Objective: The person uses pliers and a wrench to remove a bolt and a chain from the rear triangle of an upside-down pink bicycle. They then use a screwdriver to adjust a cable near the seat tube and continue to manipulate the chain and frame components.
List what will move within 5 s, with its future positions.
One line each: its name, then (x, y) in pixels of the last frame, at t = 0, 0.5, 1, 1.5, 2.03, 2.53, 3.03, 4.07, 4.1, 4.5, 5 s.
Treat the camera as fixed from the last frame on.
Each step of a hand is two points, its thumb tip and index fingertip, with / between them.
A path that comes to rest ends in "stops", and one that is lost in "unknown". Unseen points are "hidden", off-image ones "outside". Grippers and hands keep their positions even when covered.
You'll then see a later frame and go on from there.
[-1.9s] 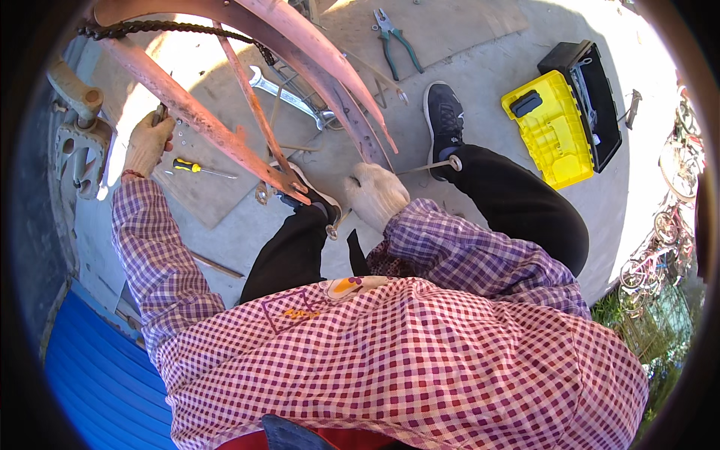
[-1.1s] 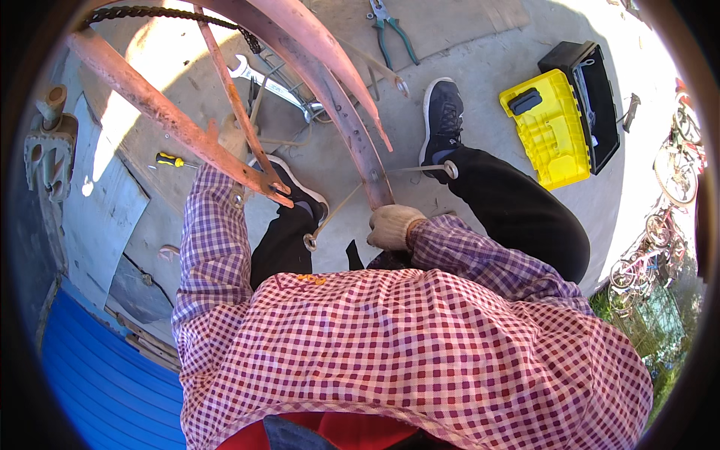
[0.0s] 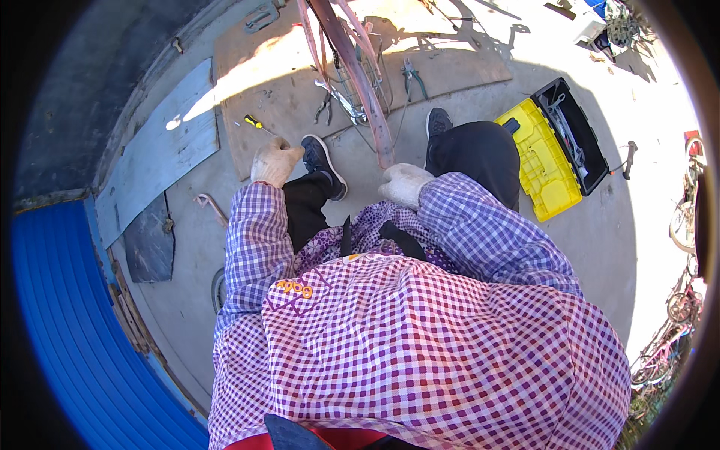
pink rear fender with wire stays: (361, 81) (361, 81) (361, 81) (361, 81) (361, 81) (361, 81) (359, 106) (346, 127) (345, 128) (342, 134) (337, 149)
left hand: (298, 150)/(287, 152) (292, 134)/(283, 142) (302, 128)/(291, 139) (306, 127)/(291, 138) (290, 120)/(280, 130) (286, 123)/(275, 136) (267, 111)/(254, 121) (275, 137)/(266, 134) (275, 140)/(266, 135) (267, 152)/(258, 140) (261, 150)/(252, 141)
right hand: (385, 190)/(388, 186) (386, 193)/(387, 189) (380, 194)/(385, 188) (386, 175)/(393, 170) (413, 138)/(417, 141) (410, 151)/(414, 157) (385, 159)/(385, 168) (363, 185)/(367, 187) (362, 187)/(366, 189) (361, 187)/(366, 191) (369, 200)/(369, 206)

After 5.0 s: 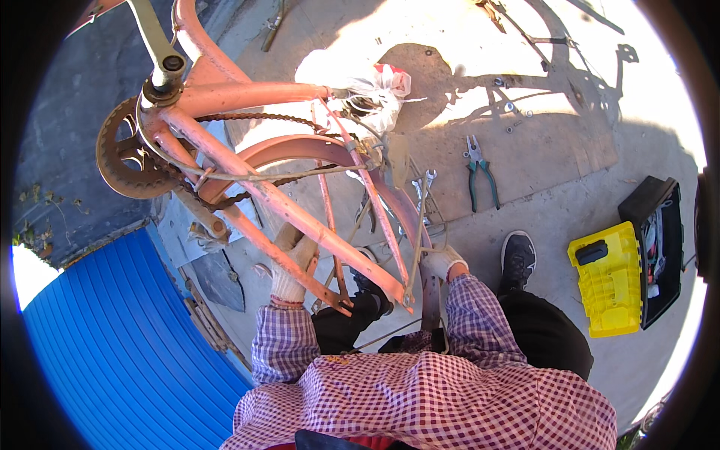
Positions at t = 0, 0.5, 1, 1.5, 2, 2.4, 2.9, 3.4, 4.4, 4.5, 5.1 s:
pink rear fender with wire stays: (399, 202) (403, 193) (410, 186) (420, 180) (410, 152) (415, 187) (386, 218) (386, 218) (439, 151) (440, 152) (428, 149)
rusty bicycle chain: (279, 182) (267, 172) (273, 160) (293, 160) (315, 159) (317, 114) (275, 98) (307, 160) stops
left hand: (310, 237)/(302, 221) (321, 169)/(313, 155) (328, 202)/(329, 185) (324, 203)/(349, 200) (310, 193)/(345, 179) (336, 159)/(381, 158) (363, 164)/(400, 172) (354, 167)/(371, 153) (325, 129)/(322, 117) (324, 127)/(321, 116) (327, 123)/(324, 115)
right hand: (425, 257)/(427, 256) (432, 247)/(432, 244) (437, 240)/(439, 230) (438, 228)/(441, 217) (443, 221)/(448, 212) (488, 220)/(497, 214) (374, 216)/(399, 183) (393, 240)/(402, 213) (471, 217)/(477, 209) (462, 221)/(466, 213) (442, 226)/(446, 213)

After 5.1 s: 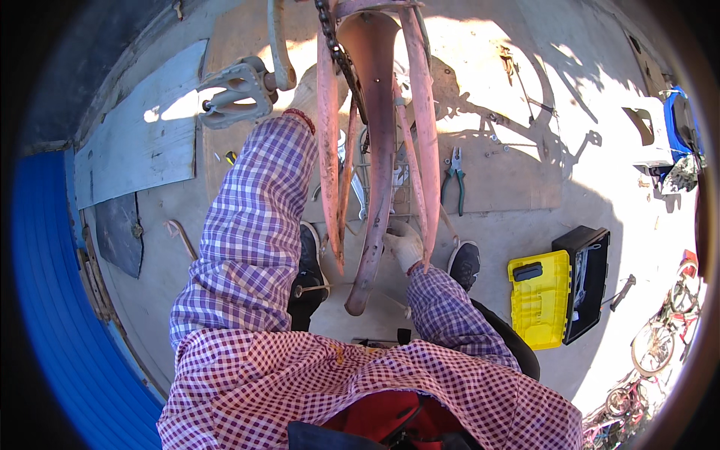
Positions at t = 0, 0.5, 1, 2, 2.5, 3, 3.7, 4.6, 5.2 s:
pink rear fender with wire stays: (382, 163) (392, 174) (394, 170) (390, 166) (391, 170) (391, 167) (381, 179) (365, 385) (365, 385)
rusty bicycle chain: (343, 62) (343, 62) (358, 70) (361, 84) stops
left hand: (348, 67)/(341, 63) (349, 76)/(343, 74) (355, 98)/(354, 104) (360, 114)/(363, 104) (359, 118)/(363, 105) (367, 120)/(365, 108) (300, 245)/(297, 213) (278, 283)/(269, 277) (298, 298)/(279, 296)
right hand: (384, 237)/(387, 227) (398, 243)/(398, 236) (400, 237)/(400, 229) (398, 222)/(399, 217) (396, 215)/(400, 221) (392, 215)/(399, 215) (441, 213)/(442, 210) (533, 238)/(531, 227) (533, 257)/(530, 239)

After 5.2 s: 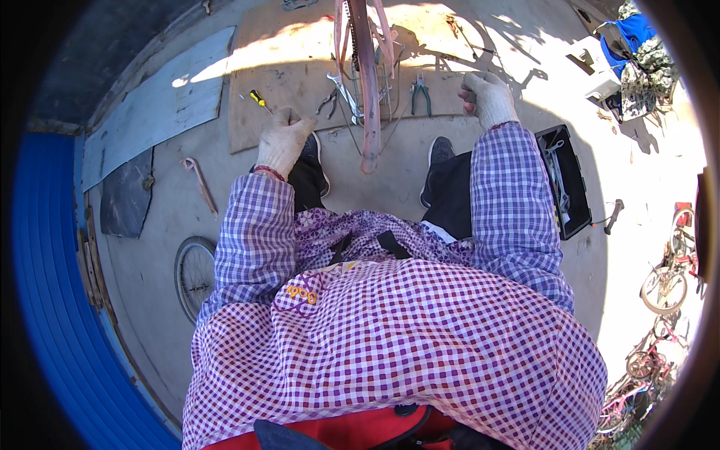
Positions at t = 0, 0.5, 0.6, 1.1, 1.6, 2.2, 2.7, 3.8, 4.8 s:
pink rear fender with wire stays: (369, 90) (369, 86) (364, 84) (340, 89) (335, 97) (330, 109) (327, 111) (335, 111) (341, 113)
left hand: (312, 122)/(296, 128) (362, 144)/(357, 136) (359, 146)/(356, 140) (345, 156)/(342, 148) (340, 175)/(330, 159) (333, 183)/(328, 175) (329, 185)/(323, 175) (325, 161)/(321, 164) (337, 168)/(335, 166)
right hand: (467, 75)/(467, 77) (473, 50)/(467, 46) (487, 57)/(479, 51) (503, 80)/(488, 77) (504, 63)/(491, 65) (503, 58)/(487, 66) (500, 67)/(489, 69) (496, 55)/(479, 57) (500, 95)/(478, 69)

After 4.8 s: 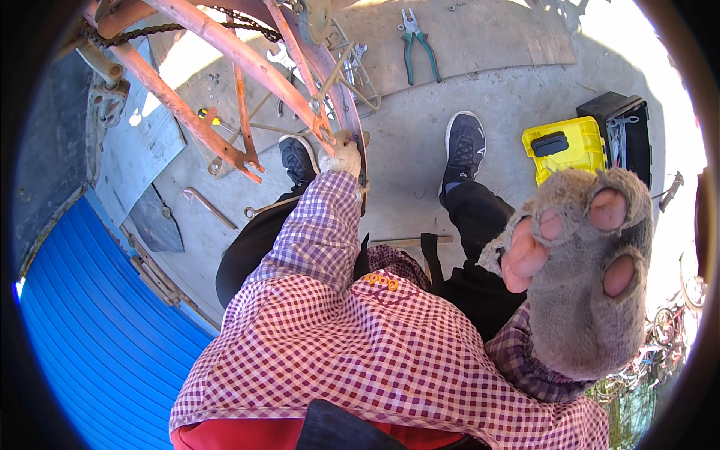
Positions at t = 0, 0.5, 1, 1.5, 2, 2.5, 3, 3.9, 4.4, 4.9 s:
pink rear fender with wire stays: (335, 88) (333, 81) (334, 83) (322, 68) (316, 69) (322, 72) (291, 84) stops
left hand: (357, 142)/(353, 136) (363, 133)/(354, 137) (345, 125)/(343, 123) (346, 115)/(344, 111) (342, 117)/(340, 119) (351, 128)/(352, 132) (359, 186)/(363, 183) (319, 254)/(313, 227) (292, 254)/(297, 228) (259, 287)/(258, 270)
right hand: (601, 313)/(602, 214) (601, 309)/(597, 209) (599, 313)/(587, 209) (615, 268)/(589, 176) (625, 241)/(590, 173) (602, 243)/(574, 194) (379, 242)/(388, 215) (324, 241)/(327, 233) (307, 223)/(313, 217) (340, 105)/(331, 115)

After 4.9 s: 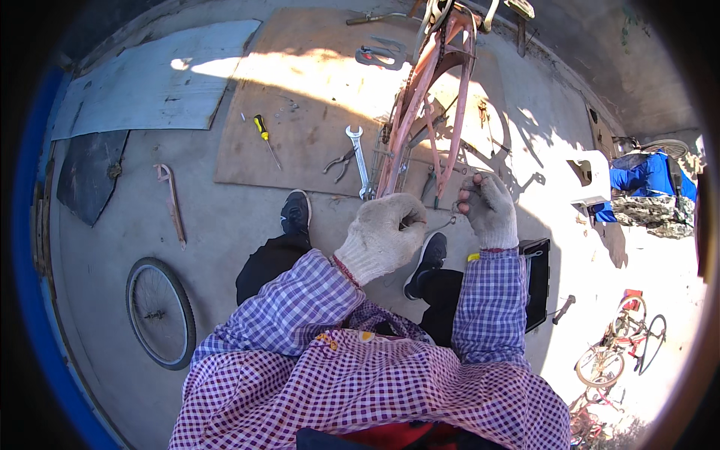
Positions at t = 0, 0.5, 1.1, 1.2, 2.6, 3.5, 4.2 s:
left hand: (418, 228)/(417, 220) (389, 212)/(388, 201) (387, 159)/(383, 152) (390, 158)/(386, 152) (401, 227)/(397, 217) (362, 154)/(359, 149) (373, 149)/(363, 147)
right hand: (489, 177)/(479, 178) (506, 126)/(499, 129) (489, 121)/(481, 126) (489, 122)/(482, 126) (514, 233)/(505, 230) (501, 132)/(490, 133) (467, 131)/(465, 125)

